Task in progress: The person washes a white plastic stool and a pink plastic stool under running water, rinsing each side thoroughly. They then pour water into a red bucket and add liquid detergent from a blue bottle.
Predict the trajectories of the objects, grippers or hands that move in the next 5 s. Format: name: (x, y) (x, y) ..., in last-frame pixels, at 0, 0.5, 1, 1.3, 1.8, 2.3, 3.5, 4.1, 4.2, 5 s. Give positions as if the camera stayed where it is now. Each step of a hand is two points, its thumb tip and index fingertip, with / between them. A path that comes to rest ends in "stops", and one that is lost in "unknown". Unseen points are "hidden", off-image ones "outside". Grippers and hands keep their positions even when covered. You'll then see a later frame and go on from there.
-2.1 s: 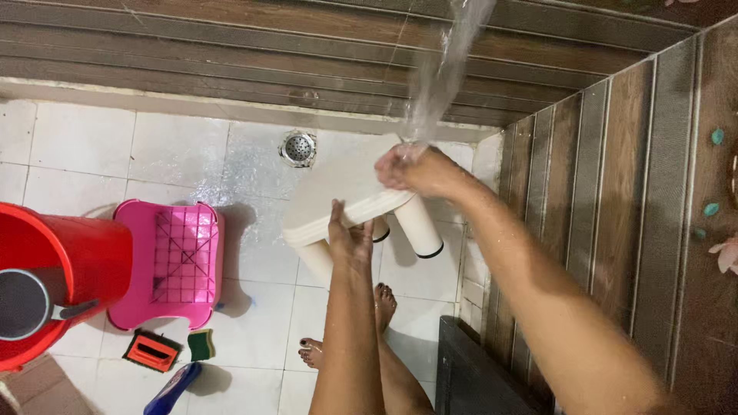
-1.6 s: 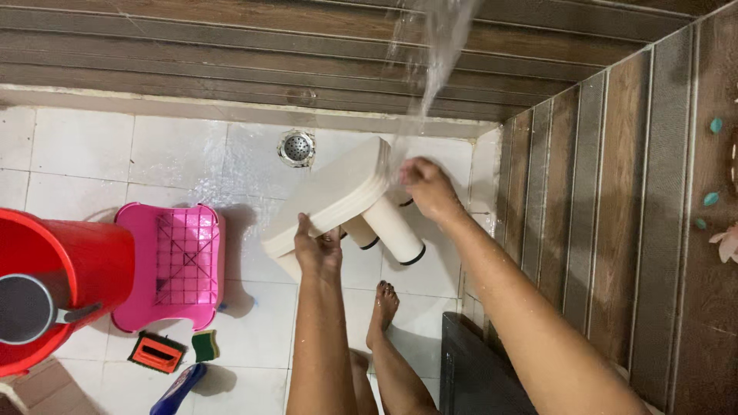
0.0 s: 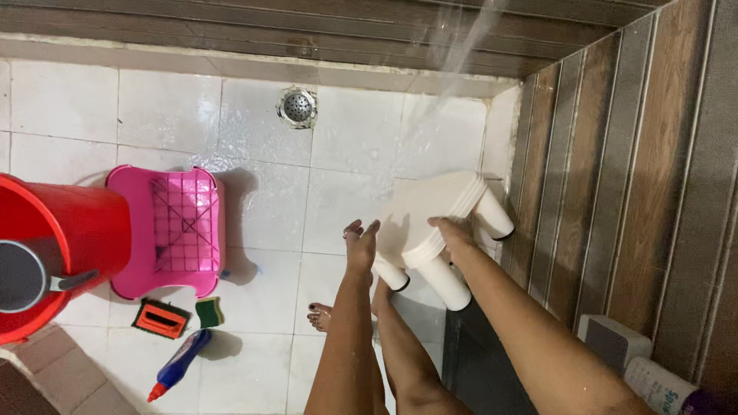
white plastic stool: (436, 225) (281, 275) (63, 293) (22, 231) outside (25, 141) (104, 102) stops
pink plastic stool: (173, 233) (173, 233) (173, 233) (173, 233) (173, 233) (173, 233) (173, 195) (304, 169) (329, 157) (366, 167)
left hand: (376, 223)/(358, 223) (314, 254)/(308, 250) (197, 277)/(206, 267) (152, 244)/(165, 234) (131, 204)/(136, 201) (138, 208)/(142, 207) (190, 249)/(174, 241) (239, 223)/(218, 209) (265, 210)/(245, 194) (348, 143)/(353, 155)
right hand: (431, 223)/(438, 224) (339, 246)/(346, 245) (232, 208)/(240, 200) (199, 178)/(199, 154) (127, 135)/(122, 114) (182, 144)/(187, 141) (210, 239)/(208, 235) (318, 133)/(311, 136) (352, 112)/(349, 121) (391, 124)/(398, 116)

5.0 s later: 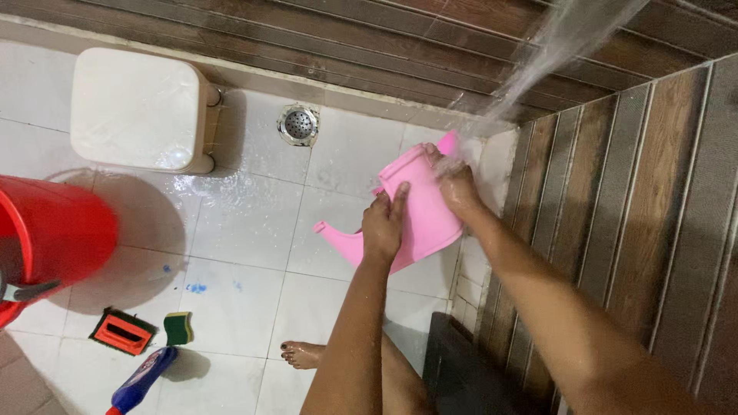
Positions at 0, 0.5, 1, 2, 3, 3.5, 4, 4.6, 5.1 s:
pink plastic stool: (409, 213) (371, 227) (340, 226) (360, 247) (357, 241) (343, 227) (339, 226) (377, 222) (370, 227)
left hand: (405, 187)/(402, 200) (331, 187)/(345, 222) (213, 231)/(252, 219) (372, 217)/(348, 227) (296, 224)/(322, 252) (270, 225)/(254, 216) (346, 204)/(329, 222) (304, 214)/(323, 239) (355, 211)/(347, 203)
right hand: (437, 168)/(441, 159) (392, 182)/(394, 175) (380, 151)/(394, 164) (382, 147)/(391, 129) (350, 178)/(346, 162) (355, 195)/(378, 209) (373, 154)/(370, 133) (402, 170)/(407, 170) (356, 198)/(364, 207)

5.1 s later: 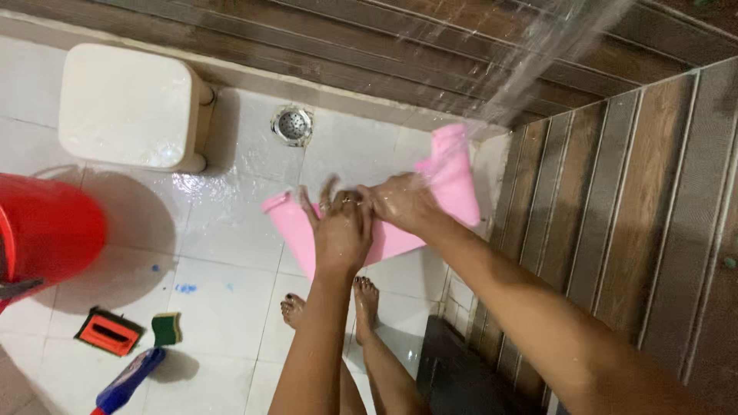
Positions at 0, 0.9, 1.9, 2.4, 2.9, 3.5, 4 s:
pink plastic stool: (381, 219) (385, 244) (418, 191) (417, 198) (452, 169) (388, 188) (370, 177)
left hand: (366, 204)/(358, 196) (332, 227)/(337, 254) (354, 209)/(335, 217) (363, 217)/(356, 244) (411, 212)/(373, 210) (364, 246)/(342, 223) (350, 244)/(337, 221)
right hand: (365, 192)/(374, 201) (408, 158)/(398, 145) (468, 178)/(459, 199) (425, 188)/(438, 197) (427, 203)/(448, 189) (390, 220)/(387, 220) (400, 206)/(388, 202)

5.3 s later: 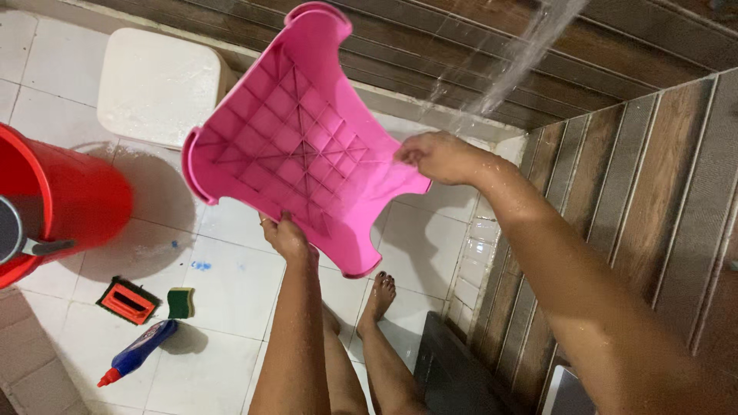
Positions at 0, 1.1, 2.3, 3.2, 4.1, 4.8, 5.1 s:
pink plastic stool: (302, 148) (431, 223) (411, 193) (456, 236) (365, 218) (396, 190) (424, 209)
left hand: (289, 212)/(270, 196) (380, 252)/(387, 261) (429, 223)/(406, 222) (395, 174)/(391, 206) (260, 230)/(286, 226) (344, 173)/(370, 185) (375, 190)/(395, 195)
right hand: (417, 160)/(398, 158) (419, 158)/(397, 158) (402, 175)/(399, 168) (445, 191)/(463, 216) (410, 140)/(421, 120) (420, 164)/(427, 162) (429, 180)/(438, 155)

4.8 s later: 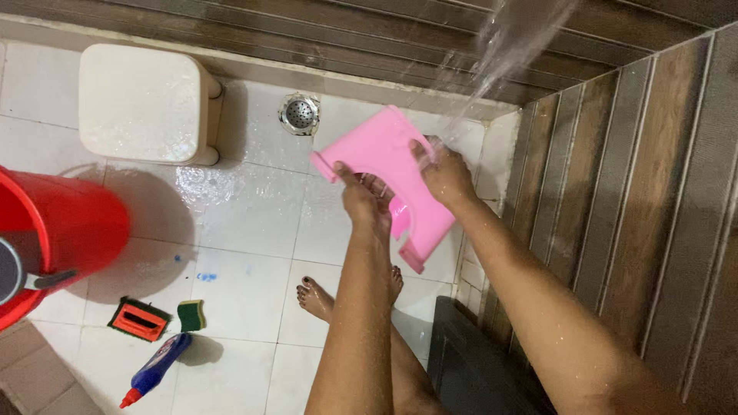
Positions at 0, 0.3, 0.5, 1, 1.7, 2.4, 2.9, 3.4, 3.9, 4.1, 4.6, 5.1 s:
pink plastic stool: (392, 179) (422, 197) (408, 192) (371, 196) (440, 185) (419, 197) (385, 194) (384, 207) (343, 179) (336, 170) (340, 165) (313, 123)
left hand: (337, 165)/(365, 176) (370, 180)/(391, 184) (344, 211)/(373, 192) (338, 259)/(357, 216) (374, 235)/(345, 232) (298, 181)/(316, 191) (265, 206)/(290, 201) (327, 176)/(356, 185) (331, 181)/(346, 182) (358, 163)/(366, 168) (405, 232)/(418, 208) (372, 198)/(372, 194)
right hand: (416, 150)/(423, 147) (426, 167)/(435, 139) (420, 173)/(413, 147) (416, 187)/(396, 195) (533, 182)/(505, 190) (522, 124)/(493, 136) (466, 128)/(451, 134) (376, 138)/(369, 138) (395, 156)/(388, 157) (385, 142)/(380, 138) (418, 195)/(413, 199) (416, 166)/(414, 145)

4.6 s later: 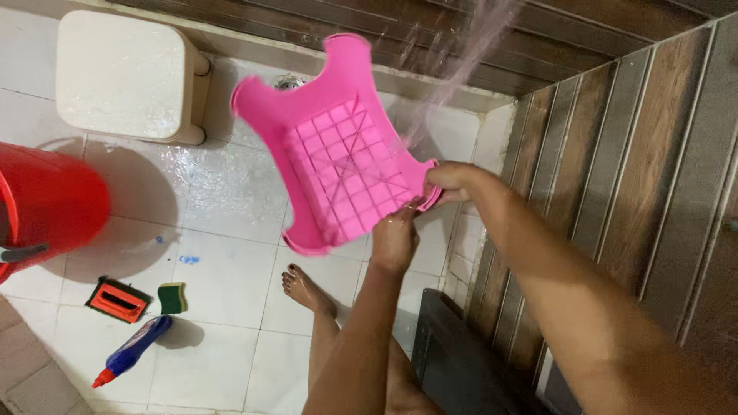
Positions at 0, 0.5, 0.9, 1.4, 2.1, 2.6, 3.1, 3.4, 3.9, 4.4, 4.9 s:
pink plastic stool: (340, 150) (313, 105) (284, 149) (374, 217) (350, 161) (365, 174) (326, 168) (338, 144) (408, 209) (354, 243) (271, 291)
left hand: (407, 221)/(421, 196) (373, 185)/(373, 181) (388, 196)/(390, 165) (333, 184)/(354, 196) (272, 208)/(300, 184) (308, 173)/(339, 165) (295, 243)/(320, 188) (316, 245)/(350, 221) (352, 240)/(374, 242) (303, 276)/(340, 277) (250, 326)/(279, 313)
right hand: (421, 182)/(416, 186) (420, 152)/(418, 129) (394, 126)/(405, 126) (386, 105)/(389, 134) (393, 94)/(389, 116) (411, 125)/(405, 142) (388, 141)/(371, 149) (414, 138)/(408, 144) (481, 185)/(488, 197) (375, 197)/(406, 185) (261, 287)/(322, 240)

